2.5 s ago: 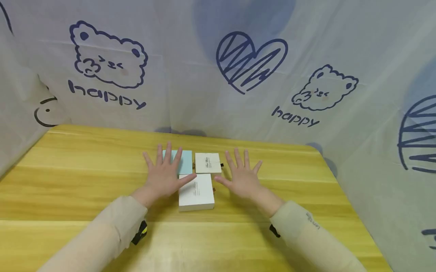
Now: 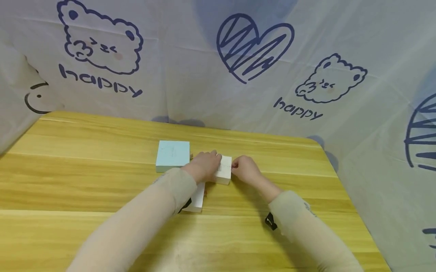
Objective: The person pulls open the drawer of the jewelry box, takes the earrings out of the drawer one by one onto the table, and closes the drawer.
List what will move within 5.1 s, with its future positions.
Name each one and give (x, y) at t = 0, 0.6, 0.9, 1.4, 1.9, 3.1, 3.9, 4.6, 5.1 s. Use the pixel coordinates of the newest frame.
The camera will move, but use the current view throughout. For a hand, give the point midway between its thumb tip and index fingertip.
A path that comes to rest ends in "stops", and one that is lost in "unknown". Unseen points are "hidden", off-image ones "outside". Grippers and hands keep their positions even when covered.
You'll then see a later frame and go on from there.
right hand: (230, 169) (230, 169) (232, 168) (234, 169) (235, 168) (230, 158) (223, 163) (224, 163) (229, 158)

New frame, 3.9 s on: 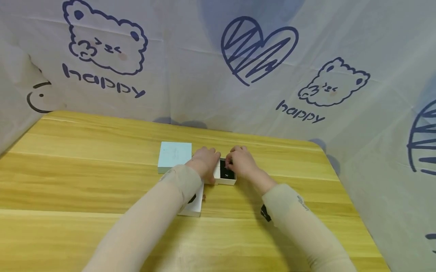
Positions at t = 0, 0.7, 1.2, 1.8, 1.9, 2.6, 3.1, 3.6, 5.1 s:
small silver earring: (227, 165) (228, 164) (233, 162) (250, 161) (251, 162) (253, 167) (253, 168) hidden hidden
right hand: (225, 165) (226, 165) (231, 160) (250, 157) (251, 157) (252, 164) (253, 164) (235, 160) (226, 172)

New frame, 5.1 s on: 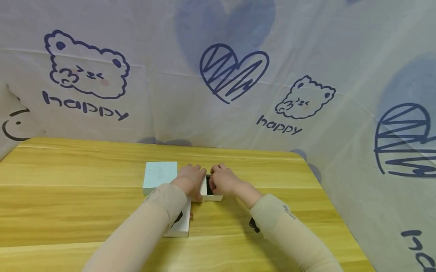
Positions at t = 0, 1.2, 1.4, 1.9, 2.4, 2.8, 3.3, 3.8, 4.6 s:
small silver earring: (213, 190) (243, 179) (246, 180) (249, 182) (249, 183) (248, 183) (249, 183) hidden hidden
right hand: (214, 188) (244, 175) (248, 175) (250, 177) (249, 180) (248, 178) (231, 167) (216, 182) (220, 182)

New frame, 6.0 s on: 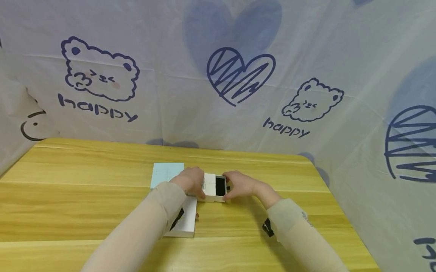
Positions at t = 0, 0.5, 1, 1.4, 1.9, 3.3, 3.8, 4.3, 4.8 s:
small cream jewelry box: (207, 187) (207, 187) (207, 187) (207, 186) (207, 186) (209, 177) stops
white jewelry box: (185, 218) (185, 218) (185, 218) (185, 218) (185, 218) (185, 218) (185, 218) (185, 218) (175, 218)
left hand: (203, 189) (202, 190) (203, 189) (203, 189) (203, 188) (200, 179) (201, 179) (198, 186) (183, 210)
right hand: (221, 183) (219, 183) (216, 183) (213, 184) (210, 182) (215, 177) (215, 177) (216, 177) (218, 178)

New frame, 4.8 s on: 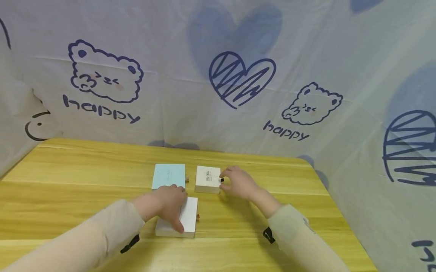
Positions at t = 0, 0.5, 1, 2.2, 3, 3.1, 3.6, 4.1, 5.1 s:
white jewelry box: (177, 216) (187, 214) stops
left hand: (184, 211) (193, 208) (194, 210) (191, 212) (191, 212) (190, 212) (191, 212) (191, 212) (207, 210)
right hand: (218, 180) (217, 186) (210, 201) (208, 208) (214, 209) (215, 209) (219, 209) (223, 209) (228, 210)

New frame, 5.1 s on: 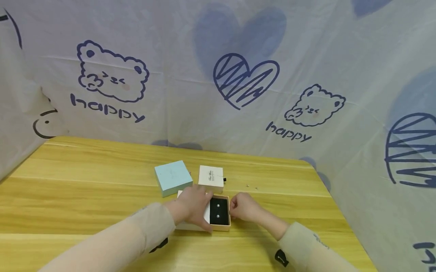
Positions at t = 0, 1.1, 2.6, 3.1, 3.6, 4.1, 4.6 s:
pearl stud earring: (218, 206) (219, 204) (237, 189) (248, 189) (249, 192) (250, 192) hidden
right hand: (230, 209) (217, 203) (235, 185) (245, 186) (247, 188) (246, 187) (239, 182)

